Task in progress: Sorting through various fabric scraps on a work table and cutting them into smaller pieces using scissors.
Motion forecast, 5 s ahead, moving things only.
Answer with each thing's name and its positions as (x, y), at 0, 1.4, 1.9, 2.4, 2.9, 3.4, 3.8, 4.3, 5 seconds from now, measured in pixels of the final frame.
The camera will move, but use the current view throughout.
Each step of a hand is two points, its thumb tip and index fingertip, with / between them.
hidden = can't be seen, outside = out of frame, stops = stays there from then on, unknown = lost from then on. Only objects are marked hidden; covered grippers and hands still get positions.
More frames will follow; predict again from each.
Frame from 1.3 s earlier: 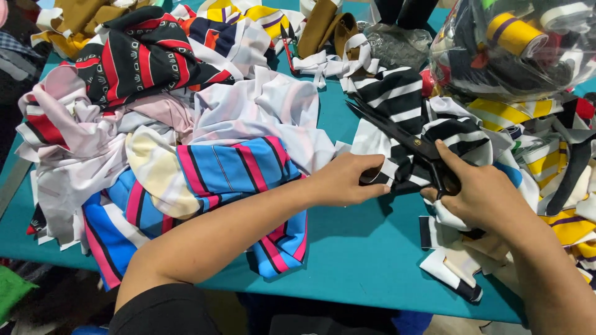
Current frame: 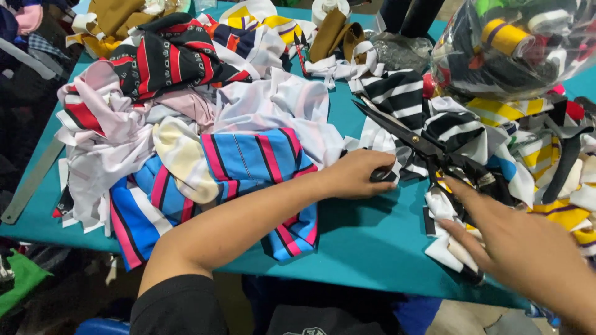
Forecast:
black and white fabric strip: (387, 172) (392, 188) (406, 203) (419, 217) (390, 208) (413, 215) (412, 210) (400, 201) (395, 174)
left hand: (394, 187)/(383, 175) (340, 99)/(343, 69) (426, 192)/(469, 184) (422, 234)/(452, 212) (384, 227)/(391, 196) (376, 211)/(380, 209) (376, 206)/(380, 206) (378, 204)/(393, 181) (413, 184)/(417, 169)
right hand: (443, 225)/(456, 187) (371, 180)/(365, 173) (365, 209)/(358, 199) (363, 207)/(366, 227) (407, 200)/(413, 190) (427, 270)/(421, 251) (404, 270)/(430, 280) (393, 237)/(385, 211) (361, 210)/(367, 197)

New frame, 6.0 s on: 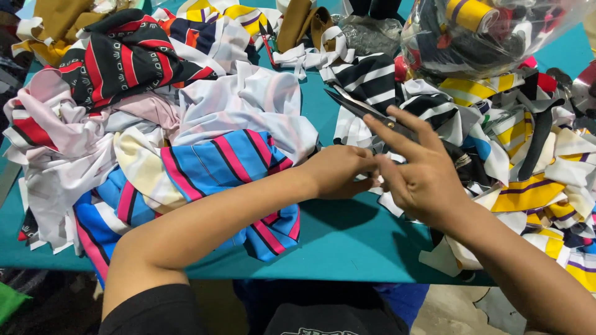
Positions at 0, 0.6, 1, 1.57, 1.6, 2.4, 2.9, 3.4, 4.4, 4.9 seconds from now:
black and white fabric strip: (374, 177) (382, 182) (386, 185) (382, 183) (382, 184) (388, 184) (386, 183) (381, 177) (367, 162) (356, 148)
left hand: (373, 183)/(371, 177) (401, 184)/(394, 174) (417, 199)/(407, 181) (416, 198)/(404, 172) (417, 199)/(404, 172) (419, 195)/(403, 180) (418, 192)/(401, 178) (391, 186)/(388, 182) (352, 139)/(333, 163) (342, 160)/(314, 141)
right hand: (383, 163)/(384, 183) (329, 177)/(330, 159) (238, 239)/(235, 225) (204, 268)/(204, 257) (204, 267)/(208, 254) (209, 238)/(205, 206) (216, 221)/(199, 191) (351, 196)/(350, 154) (376, 168)/(375, 144) (386, 137)/(379, 131)

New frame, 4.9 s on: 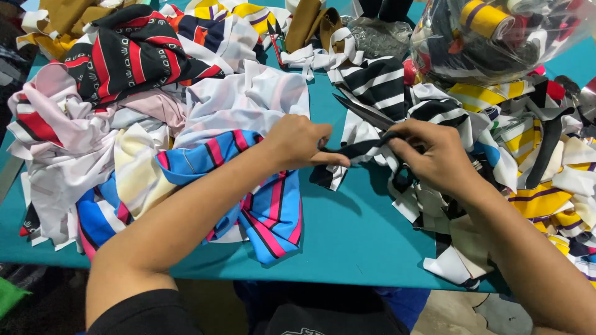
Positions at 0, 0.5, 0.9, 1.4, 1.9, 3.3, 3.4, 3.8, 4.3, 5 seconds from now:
black and white fabric strip: (361, 151) (362, 151) (394, 148) (379, 167) (383, 153) (358, 154) (383, 183) (333, 154) (337, 151) (381, 178)
left hand: (347, 162)/(318, 143) (339, 157)/(343, 123) (373, 167)/(373, 161) (359, 145)/(374, 140) (361, 158)/(369, 140) (326, 171)/(347, 124) (360, 207)/(397, 152) (397, 229)/(450, 164) (390, 208)/(429, 177) (384, 152)/(348, 143)
right hand: (392, 141)/(385, 135) (394, 137)/(375, 132) (417, 142)/(404, 114) (381, 167)/(371, 125) (388, 149)/(383, 126) (377, 156)/(367, 141) (382, 164)/(370, 151) (377, 204)/(361, 184) (364, 184)/(360, 188) (377, 160)/(377, 168)

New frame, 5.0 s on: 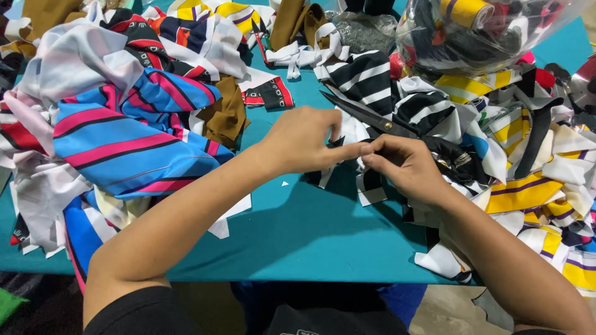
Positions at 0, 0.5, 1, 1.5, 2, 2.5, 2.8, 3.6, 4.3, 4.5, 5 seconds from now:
black and white fabric strip: (367, 175) (363, 163) (344, 147) (372, 129) (353, 189) (354, 179) (356, 181) (367, 165) (382, 124) (369, 132) (394, 139)
left hand: (367, 148)/(333, 141) (325, 146)/(311, 170) (383, 225)/(372, 189) (390, 191)/(384, 176) (348, 162)/(373, 153) (337, 166)/(365, 157) (347, 166)/(367, 145) (353, 138)/(377, 130) (336, 104)/(346, 102) (361, 109)/(372, 101) (389, 152)/(394, 112)
right hand: (362, 156)/(363, 165) (363, 151)/(358, 146) (343, 174)/(355, 119) (380, 153)/(382, 108) (362, 200)/(340, 183) (372, 246)/(358, 219) (399, 180)/(376, 165) (395, 159)/(386, 105) (403, 146)/(396, 134) (371, 152)/(365, 119) (372, 148)/(381, 158)

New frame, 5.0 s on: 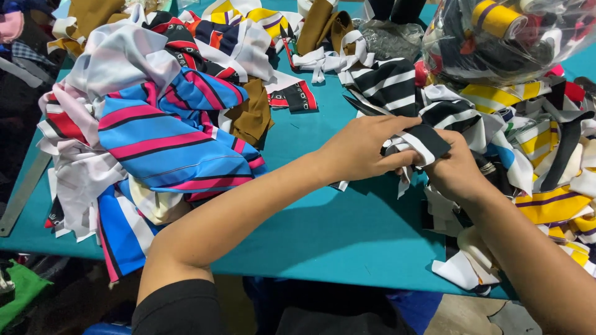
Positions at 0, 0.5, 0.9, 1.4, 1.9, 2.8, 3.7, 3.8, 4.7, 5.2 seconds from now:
black and white fabric strip: (419, 142) (430, 136) (411, 104) (446, 101) (363, 97) (397, 174) (376, 170) (382, 175) (371, 160) (375, 163)
left hand: (414, 156)/(420, 116) (402, 160)/(417, 123) (382, 74)/(388, 60) (425, 100)/(464, 74) (328, 68)/(352, 10) (385, 182)/(394, 162) (352, 157)/(368, 138) (377, 169)/(389, 142) (366, 154)/(374, 156) (374, 153)/(386, 157)
right hand: (396, 151)/(405, 161) (418, 137)/(419, 146) (412, 149)/(407, 139) (384, 152)/(391, 155) (406, 157)/(400, 159) (401, 174)/(404, 183) (390, 173)/(384, 179) (387, 174)/(384, 183) (435, 148)/(415, 141) (387, 156)/(381, 148)

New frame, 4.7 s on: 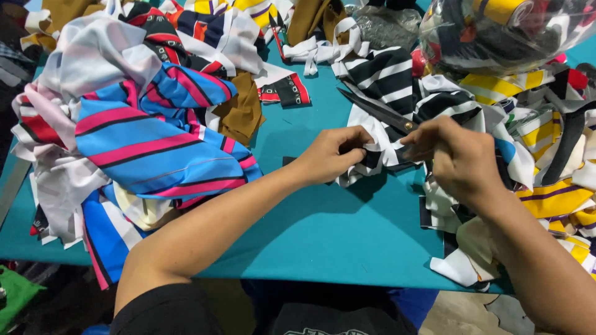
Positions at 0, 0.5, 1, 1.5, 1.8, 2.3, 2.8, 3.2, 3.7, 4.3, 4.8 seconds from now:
black and white fabric strip: (368, 158) (372, 162) (376, 153) (374, 151) (371, 152) (370, 154) (367, 154) (367, 157) (374, 157) (394, 145) (390, 153)
left hand: (363, 152)/(372, 154) (371, 151)/(383, 156) (364, 137)/(376, 136) (370, 139)/(369, 140) (382, 158)/(378, 139) (374, 138)/(376, 141) (378, 148)/(372, 139) (381, 156)/(375, 147) (385, 158)/(377, 148) (370, 141)/(363, 147) (311, 165)/(299, 172)
right hand: (435, 145)/(413, 139) (385, 154)/(378, 146) (394, 146)/(392, 143) (394, 144)/(391, 141) (388, 151)/(388, 145) (388, 152)/(386, 147) (386, 152)/(384, 149) (382, 152)/(381, 151) (396, 142)/(397, 142) (462, 115)/(461, 113) (472, 126)/(476, 122)

